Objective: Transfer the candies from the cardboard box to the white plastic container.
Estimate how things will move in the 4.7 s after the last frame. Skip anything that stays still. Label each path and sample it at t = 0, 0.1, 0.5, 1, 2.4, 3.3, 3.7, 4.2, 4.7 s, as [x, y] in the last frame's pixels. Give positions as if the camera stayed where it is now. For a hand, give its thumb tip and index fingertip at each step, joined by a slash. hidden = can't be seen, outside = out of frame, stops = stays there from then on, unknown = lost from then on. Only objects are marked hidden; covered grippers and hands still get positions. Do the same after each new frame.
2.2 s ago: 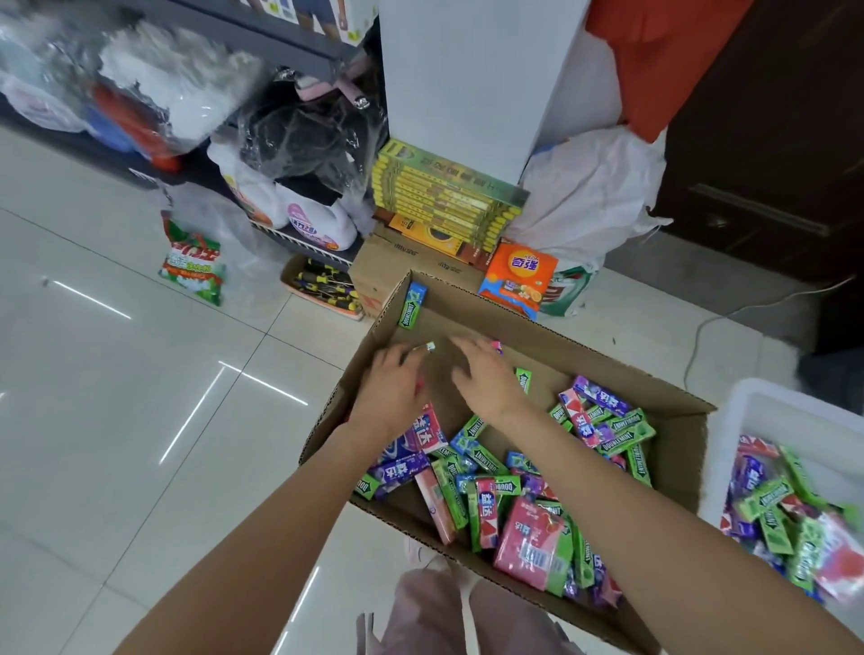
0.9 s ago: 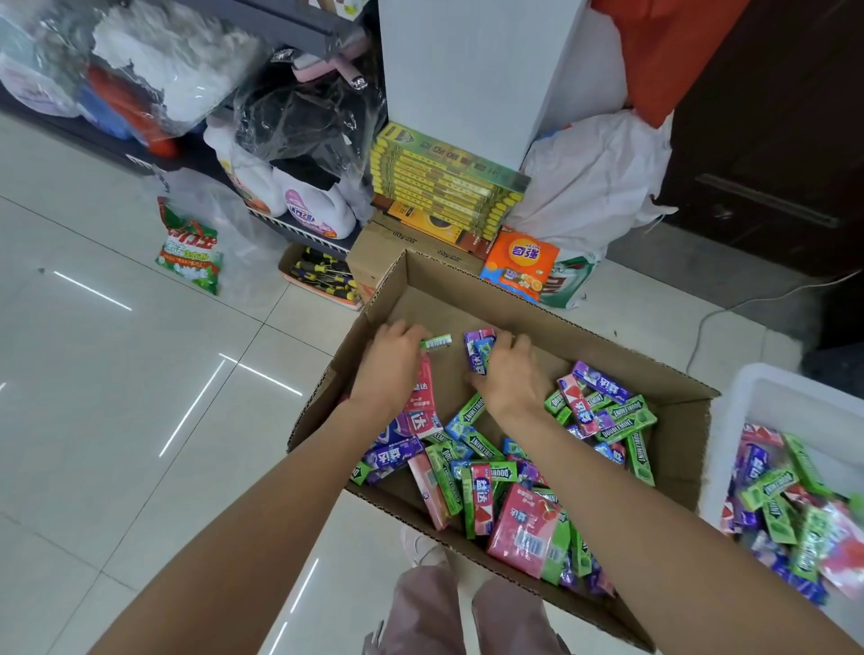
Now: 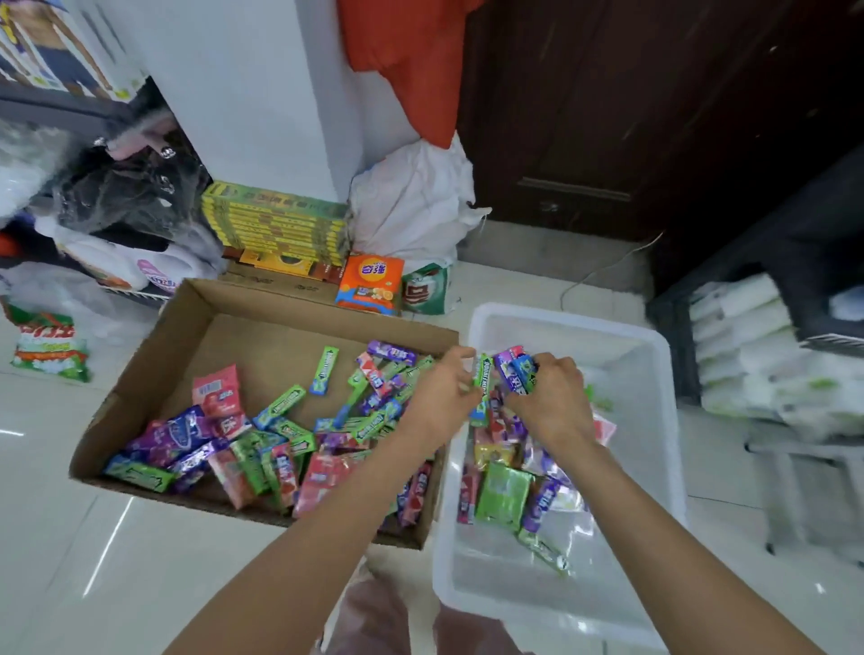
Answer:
green and blue gum sticks: [482, 385] [517, 383] [527, 389] hidden hidden hidden hidden hidden hidden
bunch of purple, blue and pink gum sticks: [513, 369] [549, 381] [551, 400] hidden hidden hidden hidden hidden hidden
purple gum packet: [182, 432] [182, 432] [182, 432] [182, 432] [196, 423] [476, 396] [523, 372] [511, 369] [500, 366]
bunch of green gum sticks: hidden hidden hidden hidden [252, 441] [519, 390] [577, 385] hidden hidden
left hand: [475, 386]/[473, 350] [507, 397]/[510, 361] [519, 399]/[518, 364] [243, 456]/[236, 430] [182, 430]/[174, 399] [479, 385]/[473, 350] [513, 374]/[517, 342] [415, 371]/[416, 347] [209, 414]/[196, 369]
right hand: [506, 393]/[530, 368] [544, 402]/[567, 379] [556, 413]/[549, 371] [326, 442]/[318, 399] [259, 439]/[262, 419] [527, 386]/[532, 357] [602, 389]/[580, 363] [481, 372]/[462, 354] [281, 414]/[282, 369]

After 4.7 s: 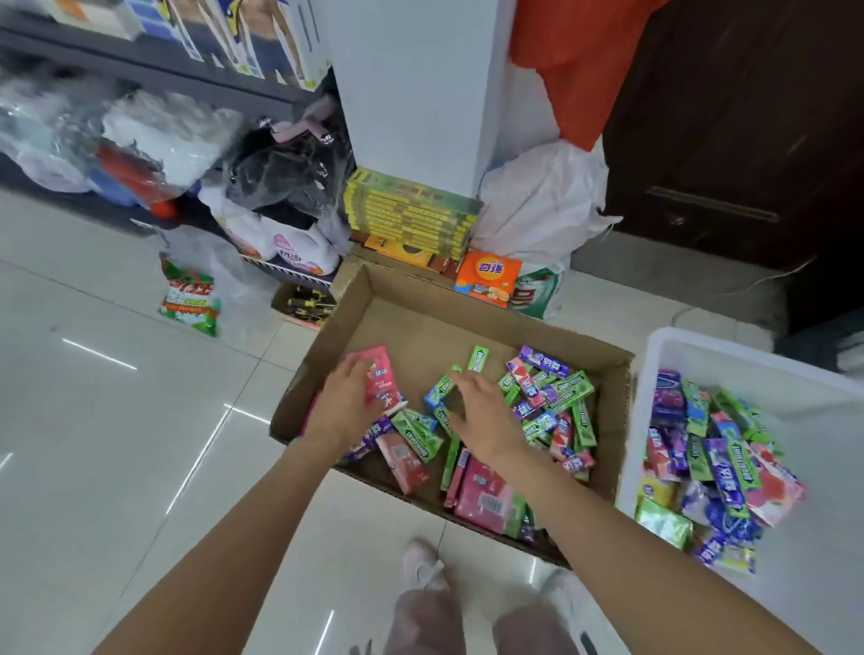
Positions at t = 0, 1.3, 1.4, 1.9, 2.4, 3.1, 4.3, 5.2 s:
pink gum packet: [374, 367] [458, 361] [513, 366] [703, 431] [683, 388] stops
pink gum packet: [387, 398] [509, 375] [570, 378] [748, 423] [731, 406] stops
pink gum packet: [402, 461] [402, 461] [402, 461] [402, 461] [402, 461] [408, 458] [746, 471] [682, 513]
pink gum packet: [485, 496] [485, 496] [485, 496] [485, 496] [485, 496] [486, 498] [777, 470] [752, 582]
left hand: [384, 398]/[373, 353] [470, 392]/[447, 329] [525, 404]/[504, 333] [703, 454]/[710, 396] [601, 421]/[591, 387] [399, 448]/[395, 430] [736, 460]/[759, 431] [494, 442]/[483, 409]
right hand: [450, 410]/[450, 365] [531, 360]/[531, 366] [601, 370]/[596, 375] [797, 443]/[786, 420] [674, 421]/[657, 387] [465, 495]/[460, 423] [835, 459]/[819, 450] [577, 450]/[564, 417]

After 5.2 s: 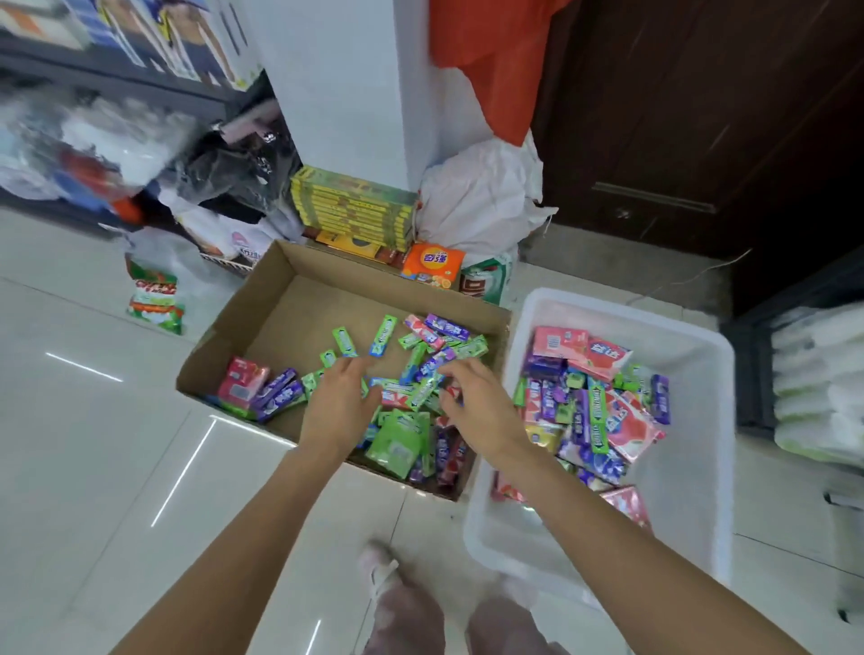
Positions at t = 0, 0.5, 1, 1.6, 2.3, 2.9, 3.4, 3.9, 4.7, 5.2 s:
pink gum packet: [553, 449] [529, 471] [529, 471] [529, 471] [529, 471] [529, 471] [529, 471] [529, 471] [529, 471] hidden
flat green gum packet: [397, 443] [397, 443] [399, 446] [407, 403] [405, 413] [472, 384] [613, 479] [584, 528] stops
green gum sticks: hidden hidden [343, 422] [341, 422] [341, 408] [419, 360] [590, 445] [543, 514] hidden hidden
left hand: [376, 387]/[370, 360] [341, 410]/[337, 359] [349, 412]/[342, 366] [358, 425]/[353, 396] [350, 423]/[353, 392] [432, 374]/[426, 348] [597, 454]/[595, 426] [477, 403]/[477, 377] [343, 397]/[345, 351] [338, 393]/[356, 353]
right hand: [442, 388]/[436, 362] [393, 439]/[399, 395] [390, 435]/[403, 398] [403, 393]/[414, 381] [397, 403]/[412, 388] [477, 372]/[489, 370] [627, 466]/[621, 448] [530, 414]/[524, 389] [389, 395]/[379, 359] [386, 390]/[393, 369]

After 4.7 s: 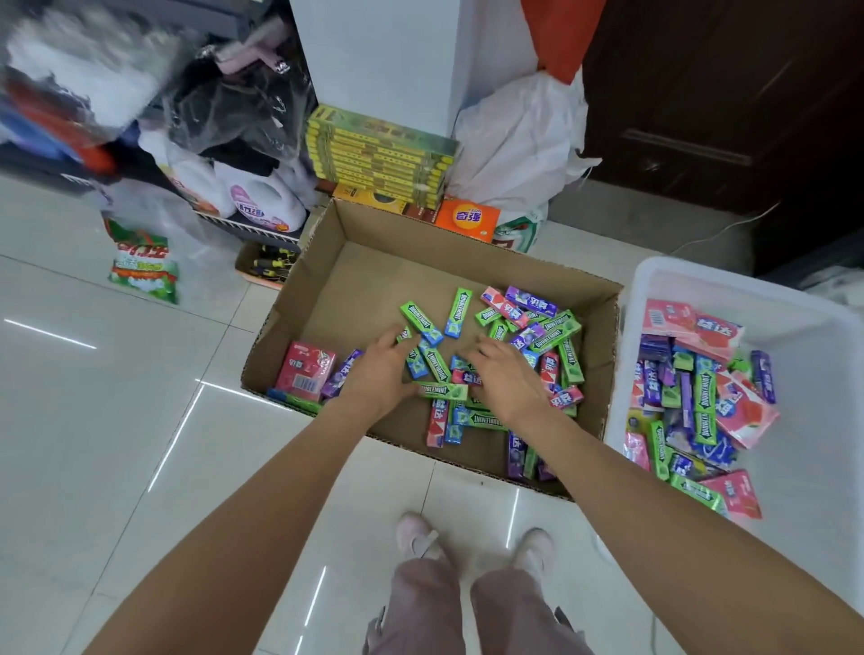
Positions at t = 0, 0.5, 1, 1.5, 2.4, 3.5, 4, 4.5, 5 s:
bunch of green and blue gum sticks: [427, 361] [427, 361] [429, 365] [528, 338] [686, 471] hidden hidden hidden hidden
bunch of pink and blue gum sticks: [464, 371] [477, 372] [489, 359] [567, 349] hidden hidden hidden hidden hidden
pair of green gum sticks: hidden hidden hidden hidden [468, 308] [468, 308] [454, 309] [442, 322] [451, 320]
bunch of pink and purple gum sticks: hidden hidden hidden hidden hidden [496, 306] [496, 314] [488, 323] [500, 323]
left hand: [421, 386]/[416, 332] [414, 381]/[431, 335] [418, 376]/[419, 339] [530, 359]/[501, 326] [691, 426]/[680, 394] [468, 328]/[456, 280] [440, 322]/[436, 287] [436, 335]/[416, 309] [451, 336]/[428, 312]
right hand: [474, 382]/[458, 341] [473, 377]/[478, 353] [475, 368]/[487, 345] [555, 344]/[574, 326] [721, 438]/[719, 406] [494, 342]/[509, 293] [496, 342]/[511, 294] [494, 336]/[498, 318] [502, 327]/[504, 333]

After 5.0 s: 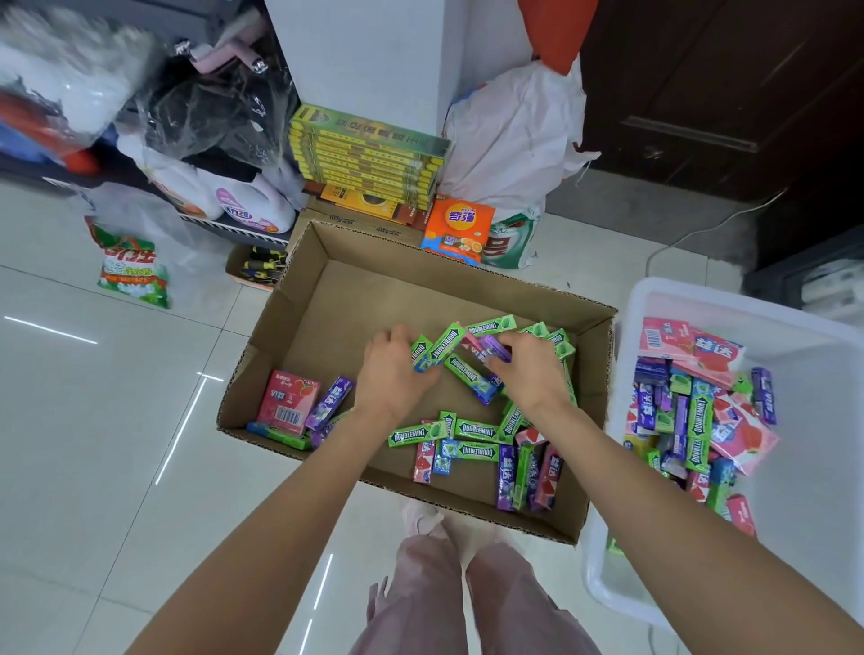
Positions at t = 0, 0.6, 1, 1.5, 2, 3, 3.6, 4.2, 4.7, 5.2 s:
pair of green gum sticks: [436, 347] [707, 424] [684, 458] hidden hidden hidden hidden hidden hidden hidden
bunch of pink and purple gum sticks: [487, 348] [765, 443] [752, 477] hidden hidden hidden hidden hidden hidden hidden
green and blue gum sticks: hidden [471, 379] [471, 379] [471, 379] [477, 383] [478, 362] [431, 368] [593, 381] [689, 471] hidden
green gum stick: hidden hidden hidden hidden [510, 415] [522, 370] [510, 373] [658, 398] [732, 520] hidden
left hand: [436, 364]/[412, 338] [702, 444]/[670, 392] [680, 475]/[657, 429] [486, 425]/[474, 389] [443, 385]/[469, 351] [489, 382]/[472, 368] [445, 369]/[437, 369] [606, 388]/[588, 342] [695, 486]/[687, 428] [503, 452]/[496, 425]
right hand: [489, 353]/[492, 358] [738, 440]/[778, 467] [752, 484]/[746, 441] [575, 426]/[566, 381] [503, 415]/[507, 367] [534, 366]/[530, 355] [525, 389]/[513, 355] [674, 381]/[671, 360] [753, 488]/[739, 463] [587, 447]/[569, 422]

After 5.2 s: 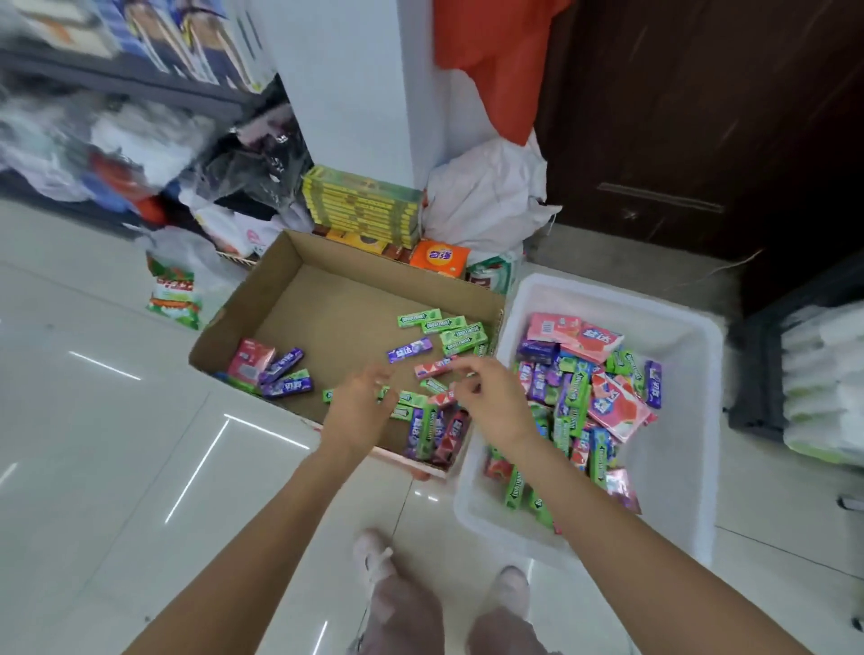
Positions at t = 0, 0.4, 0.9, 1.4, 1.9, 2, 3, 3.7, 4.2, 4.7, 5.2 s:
pink gum packet: [251, 362] [251, 362] [267, 336] [277, 341] [297, 335] [303, 338] [306, 367] [584, 402] [600, 446] [598, 455] [598, 455]
left hand: [394, 388]/[394, 371] [300, 372]/[287, 343] [306, 367]/[314, 325] [220, 356]/[216, 300] [224, 348]/[215, 301] [225, 348]/[214, 302] [226, 352]/[215, 306] [527, 399]/[533, 366] [561, 452]/[565, 392] [313, 368]/[310, 343] [278, 364]/[277, 329]
right hand: [454, 383]/[444, 365] [350, 408]/[349, 355] [339, 374]/[342, 334] [285, 387]/[252, 356] [301, 370]/[294, 312] [299, 370]/[305, 316] [295, 377]/[310, 355] [581, 402]/[604, 378] [602, 450]/[605, 403] [378, 374]/[376, 340] [329, 376]/[301, 348]

